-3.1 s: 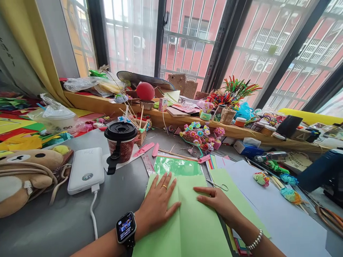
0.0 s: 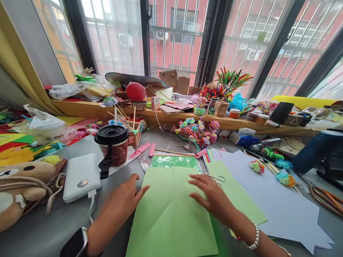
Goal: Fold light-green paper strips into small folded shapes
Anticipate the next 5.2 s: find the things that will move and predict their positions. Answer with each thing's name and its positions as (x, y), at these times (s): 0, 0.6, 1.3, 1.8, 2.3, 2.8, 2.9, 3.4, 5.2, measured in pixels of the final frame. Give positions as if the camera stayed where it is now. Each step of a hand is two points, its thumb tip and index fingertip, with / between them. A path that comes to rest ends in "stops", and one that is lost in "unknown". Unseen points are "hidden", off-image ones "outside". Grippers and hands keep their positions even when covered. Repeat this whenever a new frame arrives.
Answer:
light-green paper strip with diagonal creases: (154, 207) (150, 210) (154, 203) (158, 202) (157, 202) (156, 202) (156, 202) (156, 203) (192, 217)
plain light-green paper strip: (192, 208) (189, 198) (193, 209) (194, 210) (192, 210) (191, 211) (191, 211) (191, 211) hidden
pink patterned ruler: (144, 165) (139, 161) (185, 203) (180, 204) (178, 204) (176, 204) (176, 204) (177, 204) hidden
left hand: (147, 186)/(140, 184) (147, 198)/(144, 187) (150, 186)/(144, 196) (151, 184)/(146, 195) (153, 180)/(148, 190) (153, 180)/(149, 188) (153, 179)/(149, 188) (155, 179)/(151, 187) (184, 190)/(190, 193)
right hand: (193, 192)/(188, 182) (138, 165)/(146, 165) (186, 191)/(188, 169) (178, 210)/(176, 185) unknown

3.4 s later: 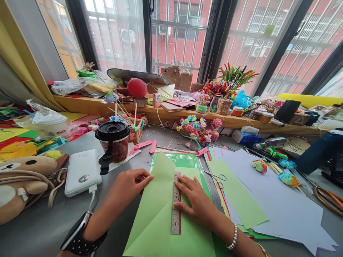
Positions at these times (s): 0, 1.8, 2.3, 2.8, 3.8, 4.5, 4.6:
light-green paper strip with diagonal creases: (154, 201) (187, 206) (182, 179) (186, 182) (163, 187) (172, 174) (176, 175)
plain light-green paper strip: (191, 208) hidden (193, 224) (189, 211) (183, 187) (184, 191) (184, 193)
pink patterned ruler: (177, 201) hidden (177, 217) (175, 213) (170, 205) stops
left hand: (155, 176)/(151, 184) (184, 188)/(190, 191) (162, 204)/(169, 214) (168, 202)/(172, 212) (155, 174)/(153, 185) (162, 182)/(161, 191) (164, 182)/(164, 193)

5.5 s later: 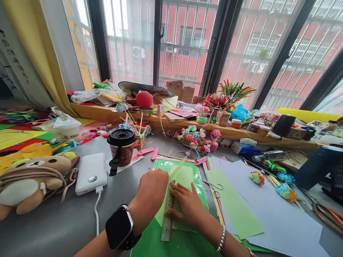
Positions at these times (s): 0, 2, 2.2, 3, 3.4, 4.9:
light-green paper strip with diagonal creases: (169, 184) (182, 183) (187, 181) (173, 181) (179, 172) (140, 213)
plain light-green paper strip: (182, 194) (184, 204) (183, 201) (192, 195) stops
pink patterned ruler: (169, 209) (172, 187) (173, 188) (173, 156) stops
left hand: (159, 180)/(163, 186) (161, 213)/(168, 222) (164, 208)/(170, 218) (157, 183)/(152, 191) (159, 170)/(159, 172) (122, 193)/(124, 197)
right hand: (169, 211)/(168, 188) (171, 207)/(168, 197) (171, 209)/(168, 192) (192, 191)/(193, 176) (194, 169)/(192, 171) (183, 184)/(175, 183)

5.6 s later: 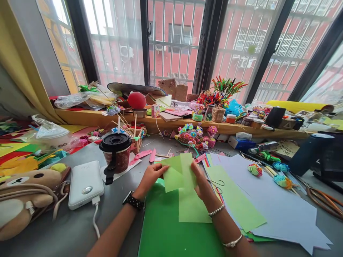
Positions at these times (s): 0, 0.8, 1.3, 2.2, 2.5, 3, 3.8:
light-green paper strip with diagonal creases: (178, 172) (182, 182) (183, 183) (182, 183) (183, 186) (178, 208) (178, 206)
left hand: (171, 168)/(171, 171) (174, 173)/(175, 178) (174, 172)/(176, 176) (173, 172)/(175, 176) (173, 176)/(172, 181) (175, 186)/(174, 189) (176, 184)/(173, 187)
right hand: (191, 164)/(185, 159) (189, 171)/(185, 168) (188, 172)/(186, 168) (192, 169)/(191, 169) (191, 171)/(193, 174) (181, 185)/(184, 188) (182, 186)/(183, 189)

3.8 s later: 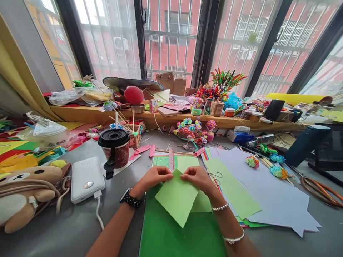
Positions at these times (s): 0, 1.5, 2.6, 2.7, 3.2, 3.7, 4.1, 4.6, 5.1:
light-green paper strip with diagonal creases: (177, 197) (175, 187) (177, 187) (177, 189) (181, 190) (179, 192) (182, 188) (175, 187) (178, 190)
left hand: (175, 177)/(173, 180) (174, 168)/(173, 172) (174, 169)/(173, 172) (175, 169)/(174, 173) (175, 169)/(175, 169) (176, 172)/(177, 175) (170, 165)/(172, 167) (173, 169)/(173, 172) (170, 166)/(171, 169)
right hand: (181, 178)/(182, 181) (191, 170)/(191, 173) (195, 164)/(192, 167) (194, 164)/(190, 165) (185, 173)/(184, 175) (185, 170)/(184, 172) (186, 171)/(184, 175) (193, 164)/(191, 165) (183, 171)/(180, 174)

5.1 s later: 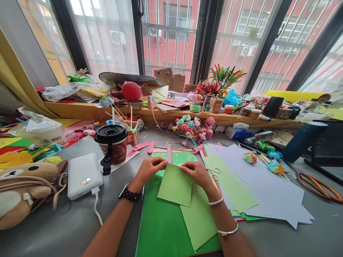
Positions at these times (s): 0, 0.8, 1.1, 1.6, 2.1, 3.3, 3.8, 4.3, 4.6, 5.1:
light-green paper strip with diagonal creases: (176, 186) (177, 186) (175, 188) (175, 187) (173, 185) (181, 156) (173, 158) (175, 165) (184, 154) (169, 145)
left hand: (168, 162)/(169, 165) (172, 165)/(173, 169) (172, 166)/(173, 166) (172, 166)/(172, 169) (172, 165)/(173, 167) (169, 162)/(170, 166) (170, 162)/(167, 167) (170, 164)/(173, 166) (161, 155)/(161, 158) (149, 152)/(150, 150)
right hand: (181, 167)/(179, 170) (181, 168)/(179, 170) (181, 169)/(179, 171) (182, 166)/(180, 168) (183, 167)/(181, 169) (197, 154)/(196, 156) (185, 161)/(184, 157) (179, 169)/(178, 156) (199, 155)/(201, 151) (188, 179)/(185, 169)

